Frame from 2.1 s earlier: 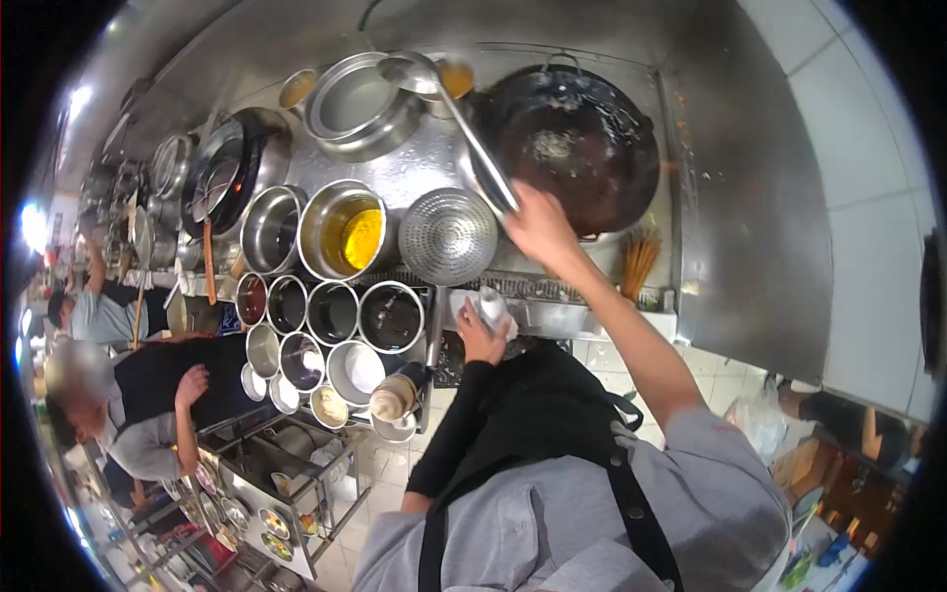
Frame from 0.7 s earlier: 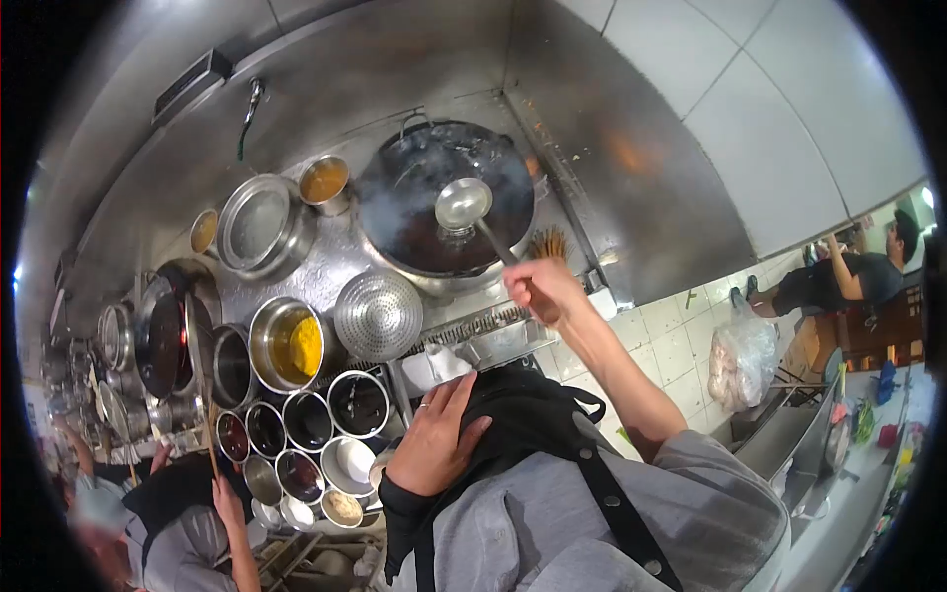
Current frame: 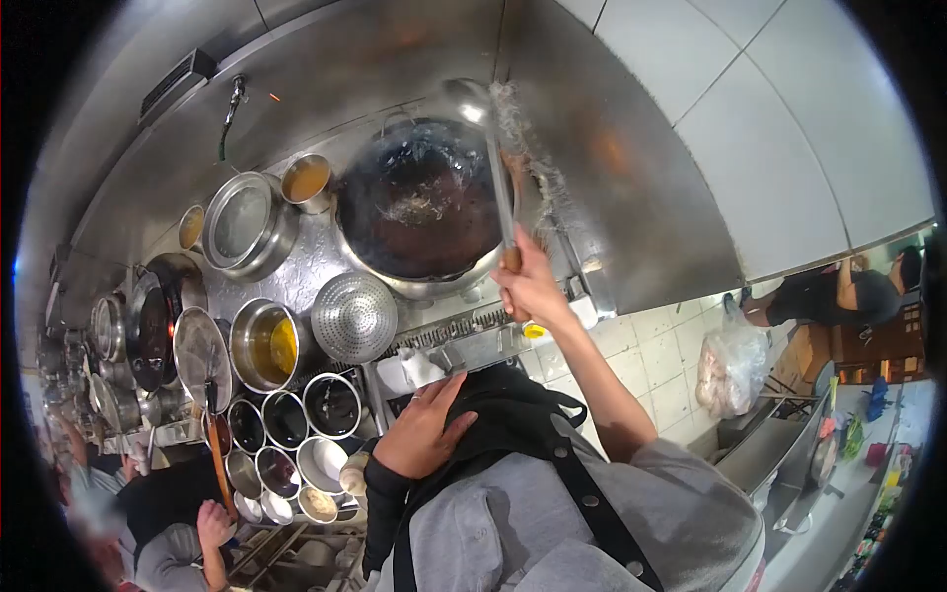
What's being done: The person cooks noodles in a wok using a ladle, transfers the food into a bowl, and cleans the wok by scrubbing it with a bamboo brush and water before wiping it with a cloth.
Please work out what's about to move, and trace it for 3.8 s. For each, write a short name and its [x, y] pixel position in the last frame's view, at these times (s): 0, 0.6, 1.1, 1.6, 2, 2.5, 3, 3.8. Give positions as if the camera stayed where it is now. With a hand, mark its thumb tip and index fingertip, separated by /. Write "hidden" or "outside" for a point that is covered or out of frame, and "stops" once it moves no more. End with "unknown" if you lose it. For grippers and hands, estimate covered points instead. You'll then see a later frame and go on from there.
long steel ladle: [494, 163] [244, 222] [244, 208] [582, 163] [532, 182] [273, 222] [248, 245] [509, 263]
left hand: [473, 418]/[462, 374] [422, 455]/[404, 437] [411, 451]/[395, 430] [475, 402]/[474, 376] [516, 391]/[515, 369] [441, 423]/[437, 401] [395, 456]/[392, 439] [578, 448]/[600, 422]
right hand: [495, 265]/[499, 232] [266, 247]/[269, 243] [257, 193]/[264, 191] [578, 254]/[592, 226] [546, 283]/[553, 253] [313, 263]/[314, 256] [256, 248]/[264, 248] [504, 340]/[507, 344]

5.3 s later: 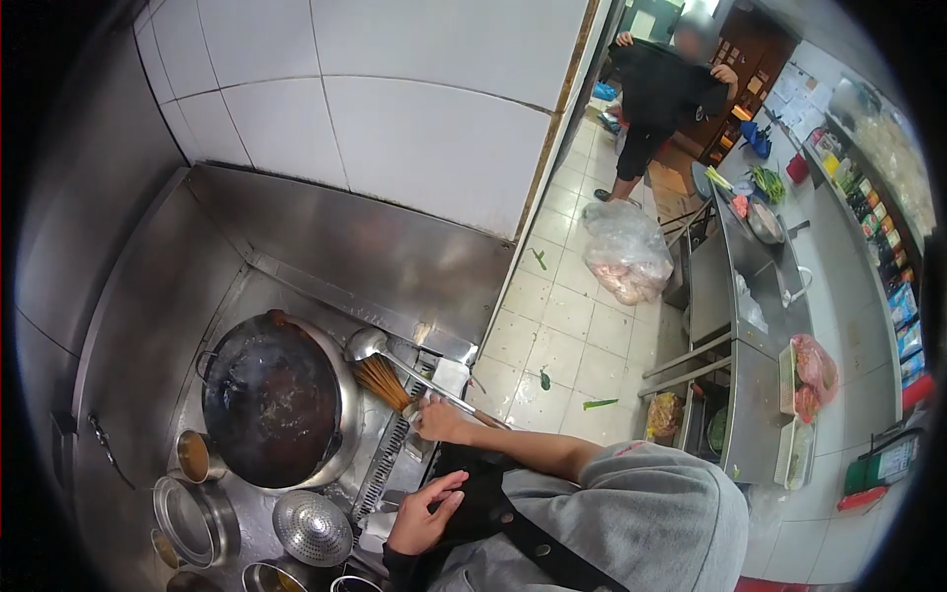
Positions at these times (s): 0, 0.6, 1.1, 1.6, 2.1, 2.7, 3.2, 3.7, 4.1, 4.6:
long steel ladle: [417, 379] [412, 375] [413, 374] [414, 376] [414, 372] [399, 356] [342, 366] [311, 369] [291, 398] [210, 517]
left hand: [461, 498]/[463, 474] [458, 499]/[459, 477] [458, 499]/[460, 478] [452, 501]/[454, 481] [451, 503]/[453, 483] [445, 500]/[441, 496] [435, 498]/[442, 484] [431, 494]/[436, 476] [432, 498]/[436, 479] [407, 555]/[399, 537]
right hand: [414, 424]/[426, 404] [444, 399]/[458, 385] [464, 413]/[476, 407] [480, 428]/[482, 415] [484, 426]/[484, 420] [475, 424]/[486, 424] [422, 439]/[435, 437] [400, 441]/[419, 437] [389, 463]/[398, 453] [265, 522]/[269, 520]

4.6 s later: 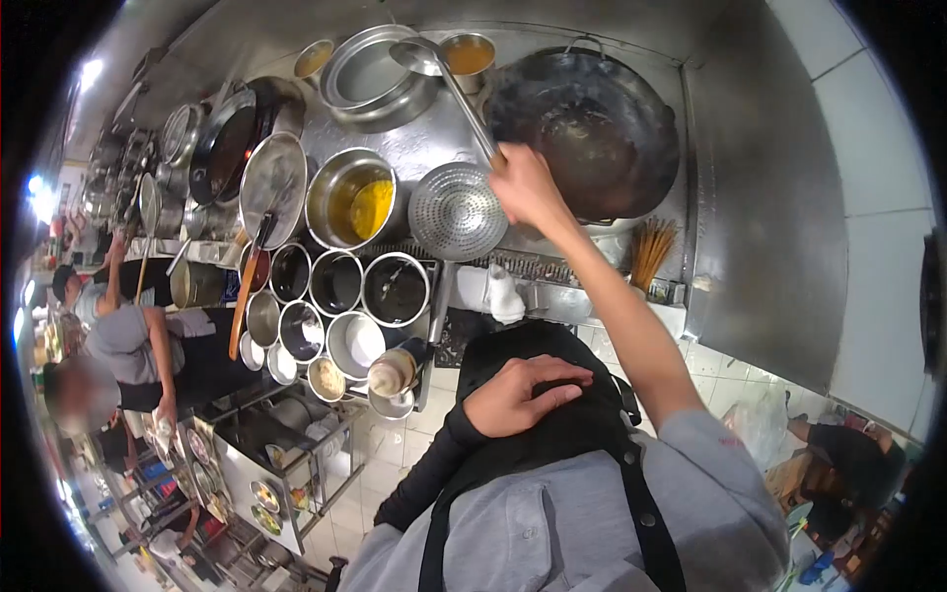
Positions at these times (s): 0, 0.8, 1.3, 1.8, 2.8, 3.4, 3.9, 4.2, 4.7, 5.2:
long steel ladle: [456, 98] [384, 99] [583, 208] [706, 271] [673, 286] stops
bamboo wok brush: [650, 256] [650, 256] [650, 256] [650, 256] [703, 217] [577, 158] [611, 123] [572, 153] [545, 159] [589, 194]
white cloth: [505, 295] [505, 295] [505, 295] [505, 295] [505, 295] [505, 295] [505, 295] [498, 289] [483, 308] [527, 256]
left hand: [576, 394]/[591, 375] [482, 420]/[493, 398] [568, 587]/[606, 577] outside [603, 405]/[618, 388] [569, 370]/[575, 346] [547, 333]/[551, 318] [514, 298]/[475, 282] [464, 299]/[487, 282] [529, 237]/[530, 242]
right hand: [496, 175]/[500, 179] [402, 110]/[403, 117] [590, 272]/[581, 276] [663, 362]/[678, 348] [701, 282]/[717, 254] [586, 170]/[591, 153] [609, 154]/[619, 136] [584, 177]/[593, 158] [567, 181]/[575, 160] [624, 210]/[622, 189]

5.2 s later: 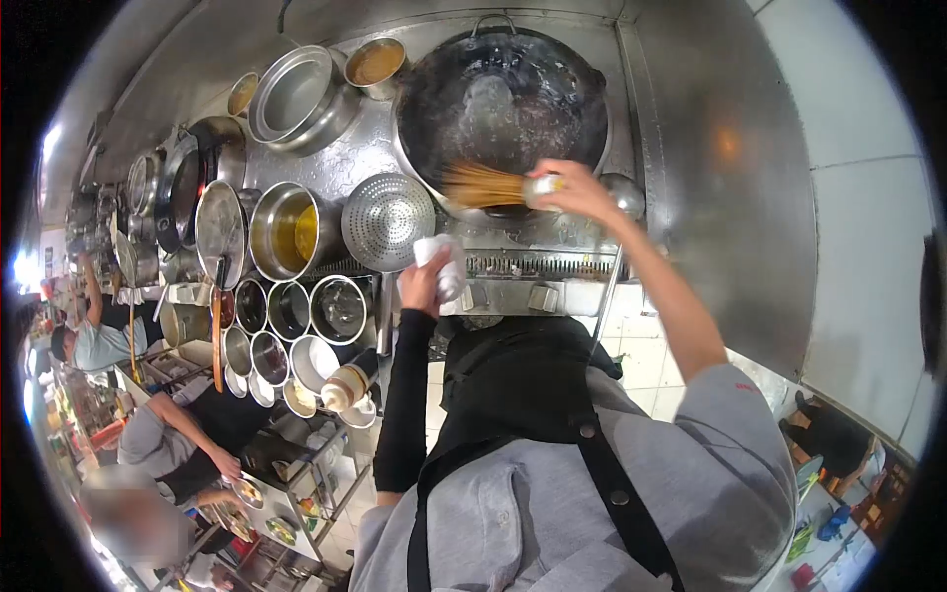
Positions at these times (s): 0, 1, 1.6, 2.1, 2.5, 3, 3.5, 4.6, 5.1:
long steel ladle: [614, 272] [614, 272] [614, 272] [614, 272] [614, 272] [614, 272] [626, 267] [280, 126] [301, 176]
bamboo wok brush: [500, 186] [624, 199] [673, 258] [633, 311] [629, 303] [609, 267] [578, 282] stops
white cloth: [442, 263] [454, 243] [433, 207] [427, 196] [432, 187] [420, 177] [484, 226] [429, 298] [429, 298]
black wok: [503, 121] [468, 141] [499, 127] [506, 123] [517, 122] [511, 124] [496, 134] [496, 123] [496, 123]
left hand: [439, 245]/[447, 248] [457, 230]/[453, 245] [454, 210]/[442, 216] [446, 197]/[431, 192] [450, 191]/[428, 181] [442, 180]/[421, 178] [475, 210]/[472, 226] [435, 377]/[428, 371] [406, 441]/[408, 448]
right hand: [535, 199]/[533, 175] [644, 241]/[658, 221] [699, 291]/[703, 279] [673, 332]/[662, 336] [664, 326]/[650, 329] [625, 299]/[625, 293] [599, 339]/[604, 350] [289, 131]/[290, 134] [330, 212]/[322, 188]

